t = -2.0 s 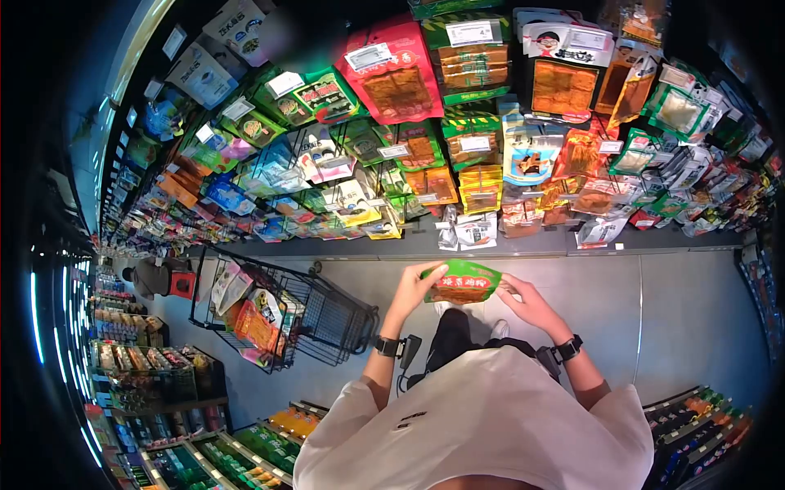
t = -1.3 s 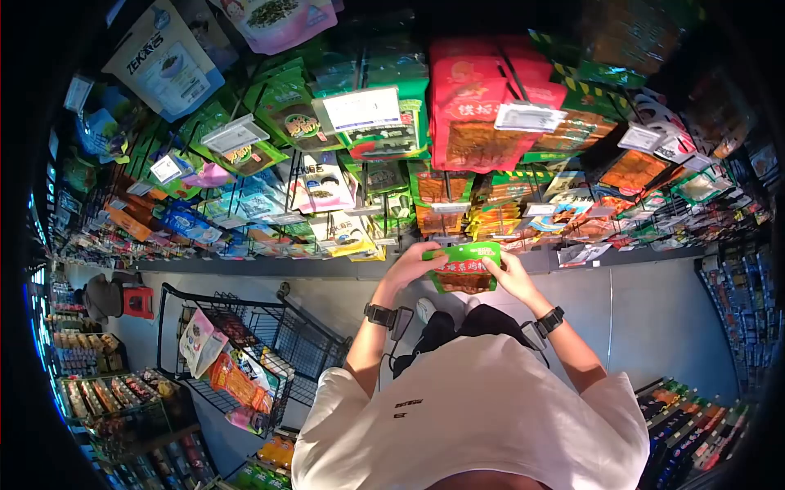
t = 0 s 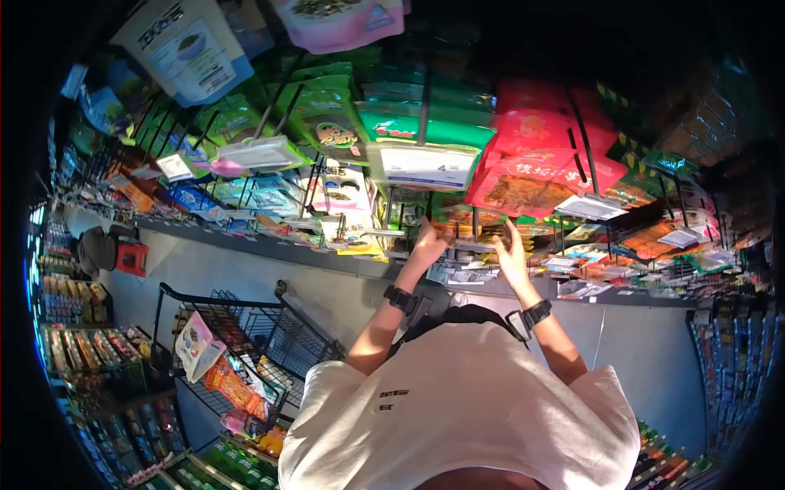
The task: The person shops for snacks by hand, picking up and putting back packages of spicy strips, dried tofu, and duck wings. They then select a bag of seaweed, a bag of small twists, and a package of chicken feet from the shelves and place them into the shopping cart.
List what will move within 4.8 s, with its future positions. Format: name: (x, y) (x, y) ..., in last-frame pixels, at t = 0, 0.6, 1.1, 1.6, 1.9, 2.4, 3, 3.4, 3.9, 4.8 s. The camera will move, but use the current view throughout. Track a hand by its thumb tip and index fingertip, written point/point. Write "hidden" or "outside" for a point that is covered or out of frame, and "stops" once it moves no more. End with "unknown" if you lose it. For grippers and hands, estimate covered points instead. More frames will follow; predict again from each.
green snack packet with red label: (467, 224) (451, 238) stops
white kelp snack pouch with black label: (255, 377) (255, 377) (255, 377) (255, 377) (255, 377) (246, 377) (246, 397) outside outside (672, 421)
left hand: (449, 228)/(431, 216) (425, 299)/(423, 295) (284, 404)/(286, 399) (264, 469)/(266, 464) (280, 478)/(284, 473) (321, 479)/(330, 477) (356, 475)/(362, 471) (402, 486)/(405, 483) outside (660, 420)/(659, 416)
right hand: (494, 237)/(508, 220) (479, 289)/(472, 292) (351, 332)/(350, 336) (250, 404)/(255, 407) (247, 405)/(246, 402) (261, 381)/(255, 376) (253, 395)/(249, 391) (310, 473)/(303, 468) outside (627, 481)/(623, 481)

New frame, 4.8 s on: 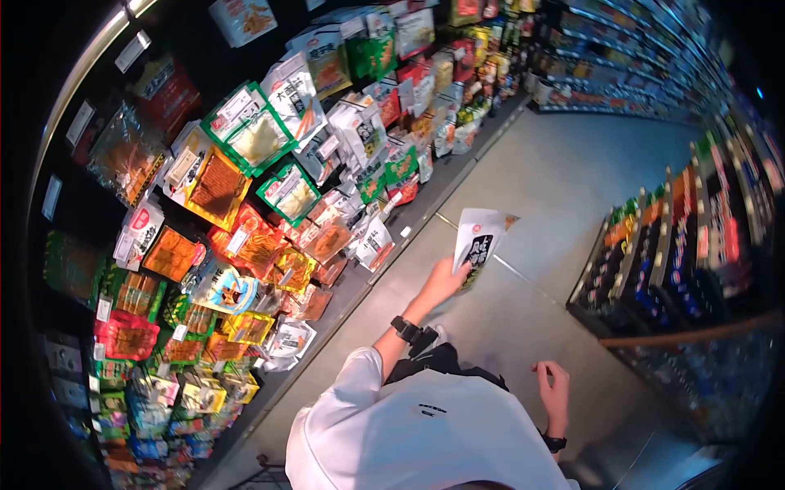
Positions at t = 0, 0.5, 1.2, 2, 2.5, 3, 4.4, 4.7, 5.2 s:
white kelp snack pouch with black label: (478, 247) (401, 176) (380, 124) (369, 125) (367, 124) (367, 119) hidden hidden hidden
left hand: (471, 264)/(468, 261) (393, 181)/(396, 182) (373, 142)/(375, 146) (365, 143)/(368, 144) (367, 161)/(364, 169) (358, 233)/(359, 235) outside outside outside
right hand: (543, 364)/(539, 367) (531, 216)/(530, 222) (485, 129)/(486, 134) (456, 128)/(457, 133) (468, 121)/(469, 126) (425, 156)/(424, 159) (214, 440)/(217, 439) (223, 482)/(225, 481) outside

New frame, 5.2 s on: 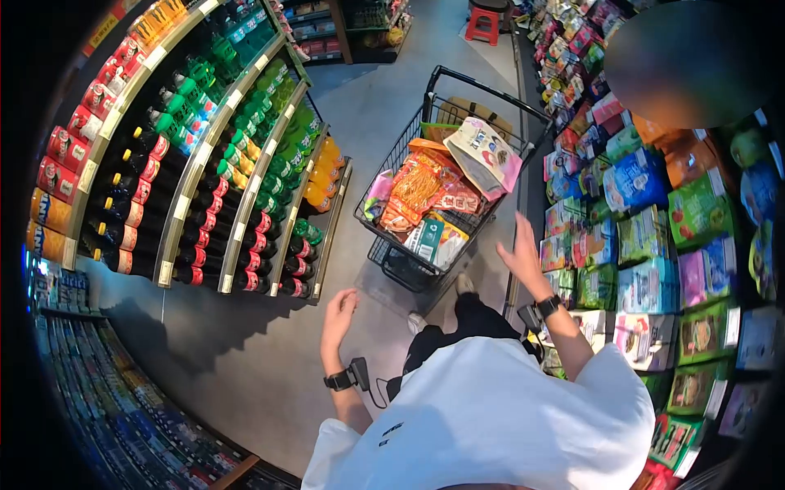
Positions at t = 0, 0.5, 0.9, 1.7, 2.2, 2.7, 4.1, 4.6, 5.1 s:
white and pink ZEK seaweed bag: (483, 157) (469, 152) (409, 213) (420, 219) (420, 219) (420, 219) hidden hidden hidden
large orange-red bag of spicy strips: (417, 185) (417, 185) (417, 185) (418, 190) (412, 201) (420, 205) hidden hidden hidden
red chicken feet pouch: hidden hidden hidden (462, 162) (462, 162) (455, 172) outside outside outside
left hand: (351, 294)/(355, 291) (361, 284)/(363, 285) (378, 282)/(378, 284) (392, 308)/(389, 311) (396, 295)/(393, 300) (406, 307)/(404, 312) outside outside outside
right hand: (500, 241)/(518, 213) (482, 171)/(476, 156) (445, 189)/(444, 183) (444, 173)/(449, 162) (438, 181)/(434, 182) (447, 190)/(451, 192) outside outside outside

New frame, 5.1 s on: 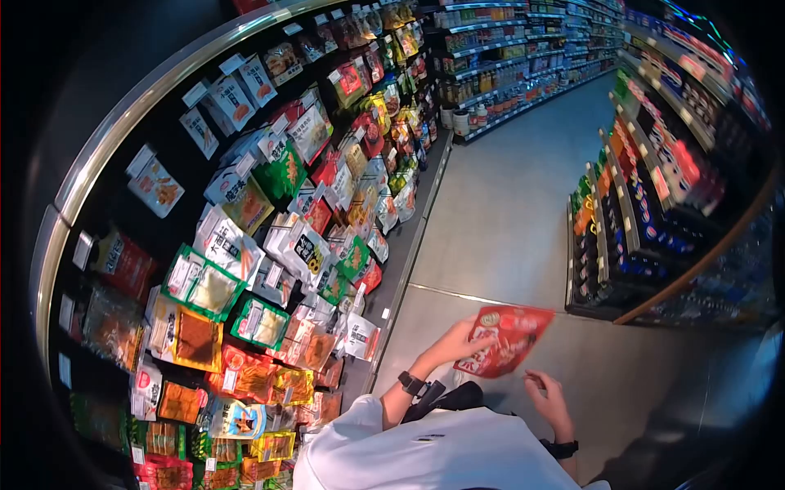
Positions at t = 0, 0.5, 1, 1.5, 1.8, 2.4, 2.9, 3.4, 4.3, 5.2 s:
red chicken feet pouch: (502, 341) (460, 180) (465, 109) (422, 77) (412, 64) (399, 50) (389, 55) (386, 56) (373, 67) (372, 66)
left hand: (495, 338)/(498, 316) (455, 181)/(452, 185) (460, 111)/(460, 119) (417, 78)/(416, 82) (407, 63)/(406, 67) (396, 51)/(393, 54) (388, 57)/(387, 60) (384, 59)/(383, 61) (373, 69)/(367, 74) (416, 86)/(414, 89)
right hand: (528, 383)/(530, 373) (548, 237)/(546, 238) (535, 143)/(533, 145) (492, 101)/(491, 106) (479, 91)/(478, 95) (454, 70)/(454, 74) (440, 70)/(439, 73) (435, 71)/(435, 75) (443, 74)/(443, 78) (446, 84)/(446, 88)

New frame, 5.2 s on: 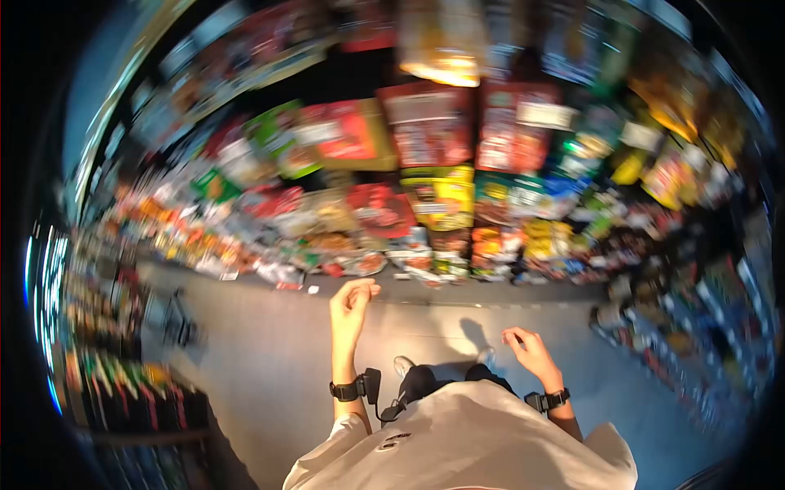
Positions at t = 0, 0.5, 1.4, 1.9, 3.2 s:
left hand: (366, 286)/(373, 282) (154, 397)/(140, 389) (89, 312)/(86, 310) (86, 305)/(84, 301) (105, 322)/(106, 323)
right hand: (510, 335)/(506, 334) (285, 356)/(290, 356) (170, 310)/(173, 312) (140, 298)/(143, 299) (120, 285)/(122, 286)

